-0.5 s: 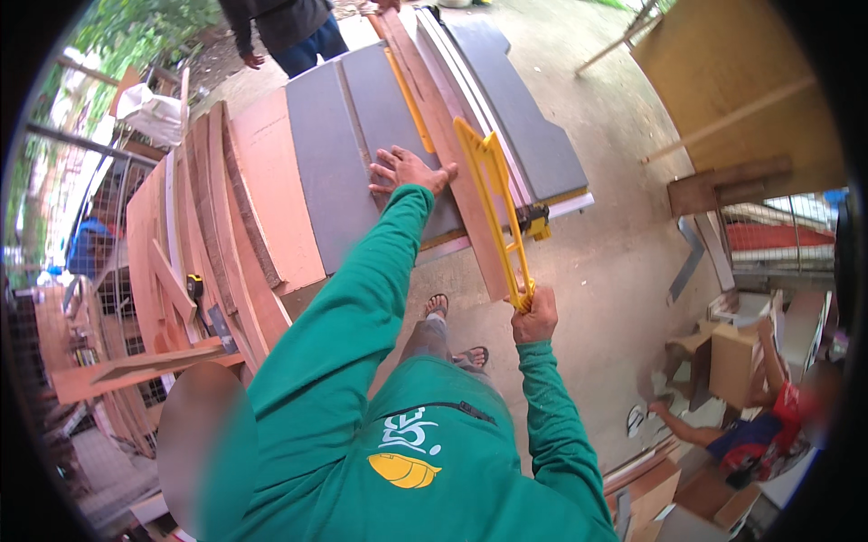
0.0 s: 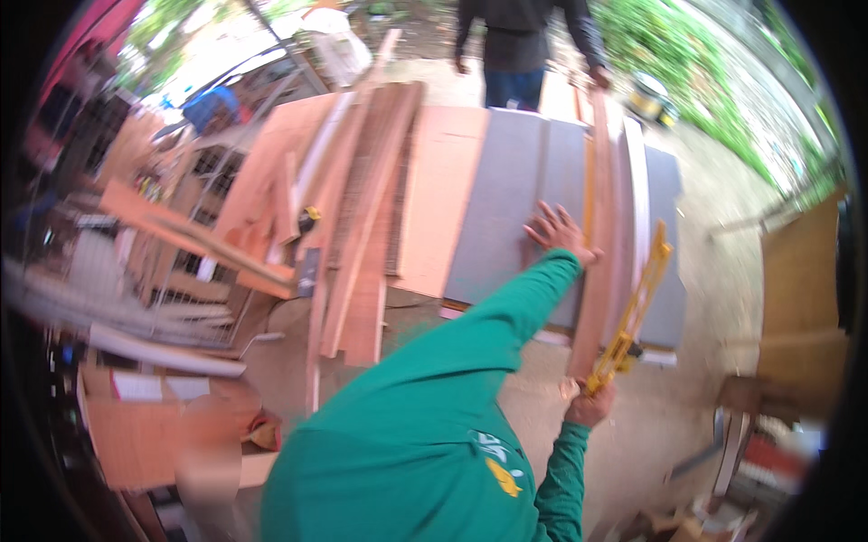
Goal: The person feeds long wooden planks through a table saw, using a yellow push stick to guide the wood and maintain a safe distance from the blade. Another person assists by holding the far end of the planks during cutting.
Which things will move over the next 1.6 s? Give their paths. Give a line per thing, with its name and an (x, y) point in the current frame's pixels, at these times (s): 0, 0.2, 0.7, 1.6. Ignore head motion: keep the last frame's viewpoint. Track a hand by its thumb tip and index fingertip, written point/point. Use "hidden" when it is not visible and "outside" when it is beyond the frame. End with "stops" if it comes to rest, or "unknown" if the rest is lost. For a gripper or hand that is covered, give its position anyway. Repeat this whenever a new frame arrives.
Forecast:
long reddish wooden plank: (601, 237) (603, 229) (603, 213) (605, 199)
yellow push stick: (636, 314) (629, 311) (604, 284) (616, 259)
right hand: (580, 378)/(596, 374) (579, 374)/(597, 367) (587, 370)/(593, 355) (585, 346)/(602, 334)

